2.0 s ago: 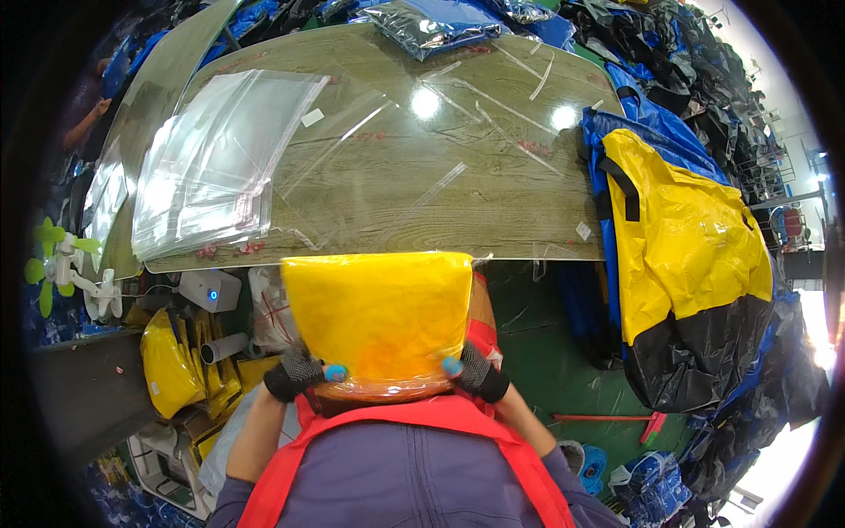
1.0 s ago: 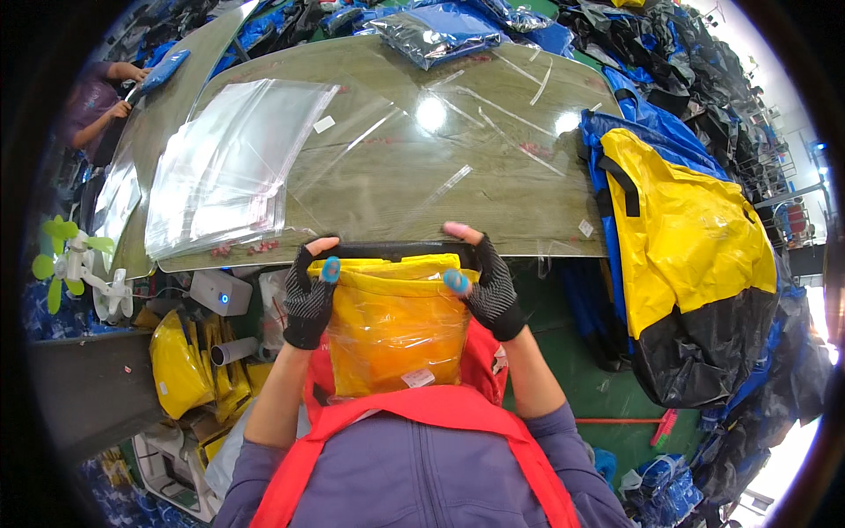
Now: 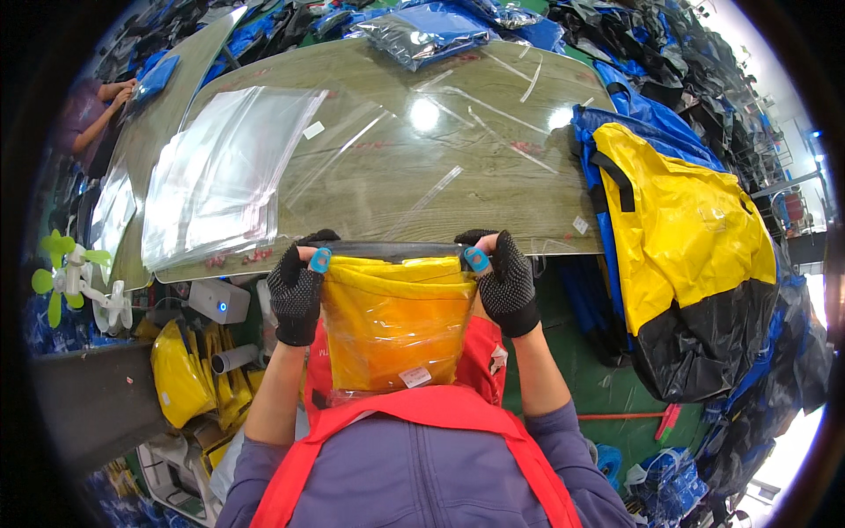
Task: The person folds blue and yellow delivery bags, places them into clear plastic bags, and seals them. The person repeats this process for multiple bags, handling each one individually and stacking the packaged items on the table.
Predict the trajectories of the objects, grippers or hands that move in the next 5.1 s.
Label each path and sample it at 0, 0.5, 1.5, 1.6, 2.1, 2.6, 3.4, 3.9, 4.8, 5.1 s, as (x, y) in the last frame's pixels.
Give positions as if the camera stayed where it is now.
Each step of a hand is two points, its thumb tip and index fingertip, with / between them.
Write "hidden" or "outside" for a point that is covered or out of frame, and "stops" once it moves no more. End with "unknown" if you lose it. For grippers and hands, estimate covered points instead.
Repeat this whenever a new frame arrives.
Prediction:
folded yellow and black bag in clear plastic sleeve: (396, 317) (389, 308) (414, 314) (405, 300) (420, 235) (397, 297) (384, 307) (387, 309) (375, 304) (374, 315)
left hand: (321, 254)/(323, 255) (325, 201)/(328, 209) (388, 211)/(390, 210) (415, 166)/(417, 164) (340, 156)/(355, 147) (334, 209)/(351, 219) (301, 188)/(311, 181) (313, 204)/(317, 197) (276, 225)/(293, 223) (276, 239)/(288, 222)
right hand: (470, 250)/(472, 253) (448, 204)/(449, 199) (430, 199)/(417, 201) (416, 170)/(403, 163) (490, 118)/(458, 108) (437, 205)/(440, 211) (362, 201)/(355, 185) (321, 193)/(318, 186) (451, 210)/(436, 208) (440, 258)/(428, 227)

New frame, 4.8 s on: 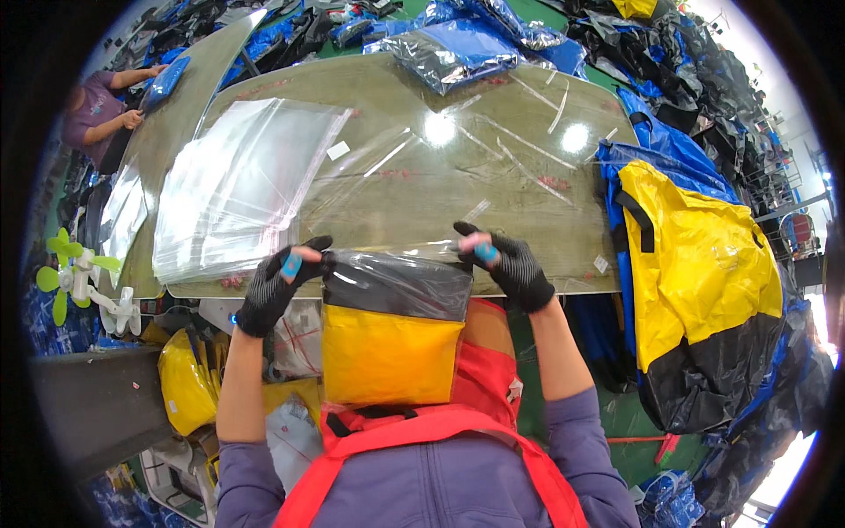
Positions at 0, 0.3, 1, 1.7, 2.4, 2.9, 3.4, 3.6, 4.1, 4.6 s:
folded yellow and black bag in clear plastic sleeve: (392, 330) (391, 341) outside (538, 30) stops
large yellow and black delivery bag: (700, 293) (700, 293) (732, 298) (442, 268) (426, 261) (391, 272) (429, 241) (432, 214) (415, 220) (446, 213)
left hand: (299, 257)/(317, 255) (300, 271)/(312, 253) (391, 55)/(420, 56) (252, 197)/(248, 182) (261, 437)/(257, 421) (199, 447)/(181, 430) (490, 407)/(529, 364) (484, 417)/(521, 391) (234, 162)/(236, 163) (239, 159)/(216, 163)
right hand: (479, 250)/(463, 245) (467, 300)/(458, 270) (669, 231)/(670, 220) (606, 215)/(630, 219) (645, 244)/(644, 250) (638, 235)/(635, 235) (561, 138)/(593, 113) (581, 69)/(584, 63) (599, 200)/(624, 198) (628, 213)/(644, 201)

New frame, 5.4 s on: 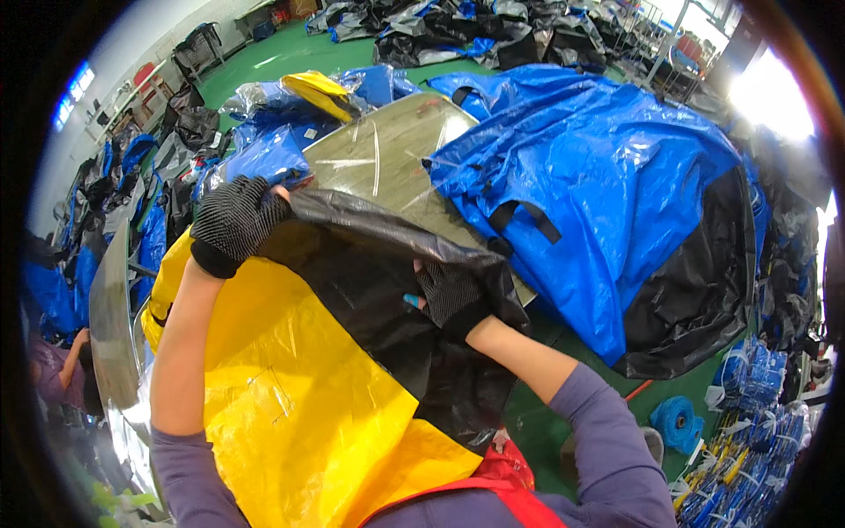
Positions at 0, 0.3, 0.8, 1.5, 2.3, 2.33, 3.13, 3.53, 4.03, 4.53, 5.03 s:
large yellow and black delivery bag: (337, 356) (340, 349) (361, 368) (336, 380) (324, 383) (323, 381) (323, 370) (341, 407) (347, 416) (355, 412) (359, 379)
left hand: (283, 195)/(275, 188) (396, 314)/(390, 271) (410, 328)/(413, 290) outside/(254, 522) (456, 473)/(476, 455) (456, 473)/(474, 455) (334, 333)/(324, 299) (180, 375)/(175, 360) (233, 402)/(209, 383) (217, 393)/(198, 383) (312, 353)/(298, 321)
right hand: (411, 291)/(417, 255) (473, 292)/(485, 268) (550, 293)/(576, 255) (440, 331)/(419, 275) (329, 278)/(305, 246) (331, 277)/(309, 242) (304, 221)/(302, 202) (399, 360)/(372, 355) (388, 357)/(365, 342) (415, 289)/(422, 248) (402, 291)/(385, 249)

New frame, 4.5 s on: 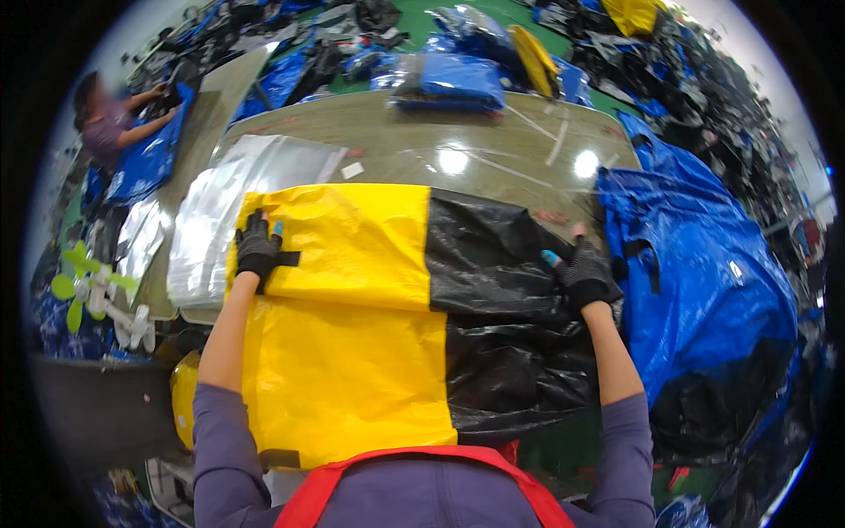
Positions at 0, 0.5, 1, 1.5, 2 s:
large yellow and black delivery bag: (416, 323) (447, 295) (456, 266) (419, 259) (429, 267)
left hand: (285, 228)/(270, 209) (416, 249)/(422, 214) (474, 316)/(494, 283) (237, 359)/(227, 340) (399, 307)/(398, 265)
right hand: (539, 256)/(561, 229) (538, 248)/(542, 208) (536, 273)/(539, 261) (527, 262)/(547, 252) (524, 264)/(543, 252)

